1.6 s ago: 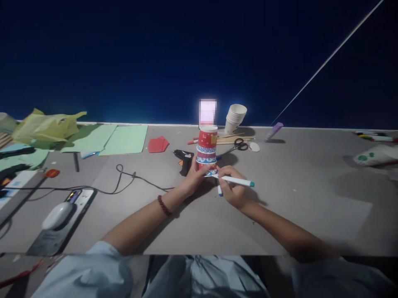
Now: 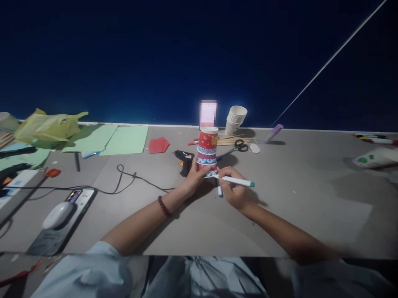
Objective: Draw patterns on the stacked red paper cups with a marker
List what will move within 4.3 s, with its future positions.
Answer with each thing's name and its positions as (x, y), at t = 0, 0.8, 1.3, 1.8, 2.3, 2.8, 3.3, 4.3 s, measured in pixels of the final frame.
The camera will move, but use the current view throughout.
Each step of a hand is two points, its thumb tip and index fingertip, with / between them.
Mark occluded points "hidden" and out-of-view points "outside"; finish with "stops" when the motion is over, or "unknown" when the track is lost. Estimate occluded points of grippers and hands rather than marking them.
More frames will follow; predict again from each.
white marker with teal end: (234, 180) (234, 179) (235, 181) (240, 174) (238, 177) (235, 179) stops
right hand: (221, 177)/(220, 179) (222, 177)/(220, 178) (221, 178)/(220, 179) (228, 171)/(227, 171) (226, 175)/(224, 175) (222, 176)/(221, 177) stops

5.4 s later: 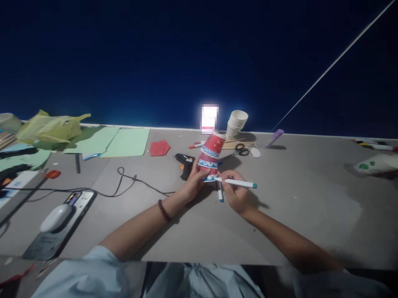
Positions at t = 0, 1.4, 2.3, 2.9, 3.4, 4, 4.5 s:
stacked red patterned paper cups: (210, 156) (210, 156) (207, 157) (205, 159) (203, 161) (204, 160) (208, 163)
left hand: (212, 169)/(204, 151) (208, 165)/(205, 154) (203, 164)/(210, 164) (209, 170)/(208, 161) (211, 172)/(206, 162) (212, 171)/(206, 162) (212, 170)/(210, 162)
right hand: (223, 180)/(222, 181) (225, 180)/(223, 180) (226, 176)/(222, 172) (225, 175)/(220, 171) (222, 176)/(218, 173) (225, 174)/(221, 170) (232, 171)/(230, 163)

